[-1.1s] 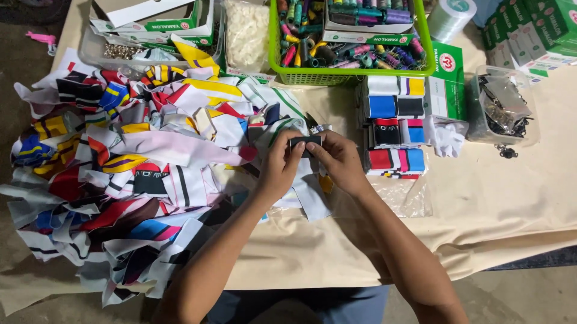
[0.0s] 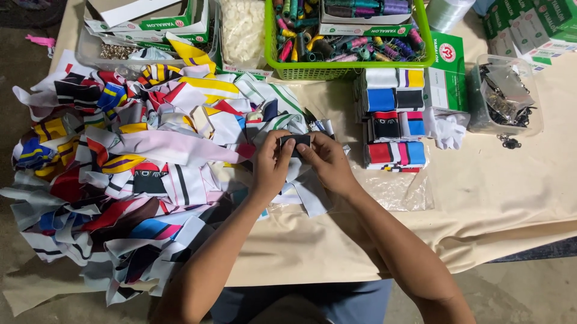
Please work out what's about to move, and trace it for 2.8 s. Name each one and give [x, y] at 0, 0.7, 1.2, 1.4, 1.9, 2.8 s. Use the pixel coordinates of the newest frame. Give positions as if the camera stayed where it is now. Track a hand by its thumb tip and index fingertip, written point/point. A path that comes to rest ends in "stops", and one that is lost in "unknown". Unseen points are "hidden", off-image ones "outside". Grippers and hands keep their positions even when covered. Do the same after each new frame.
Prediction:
right hand: [299, 145]/[297, 146] [304, 143]/[302, 143] [309, 138]/[304, 130] [318, 143]/[301, 136] [333, 148]/[326, 143] [307, 145]/[307, 146]

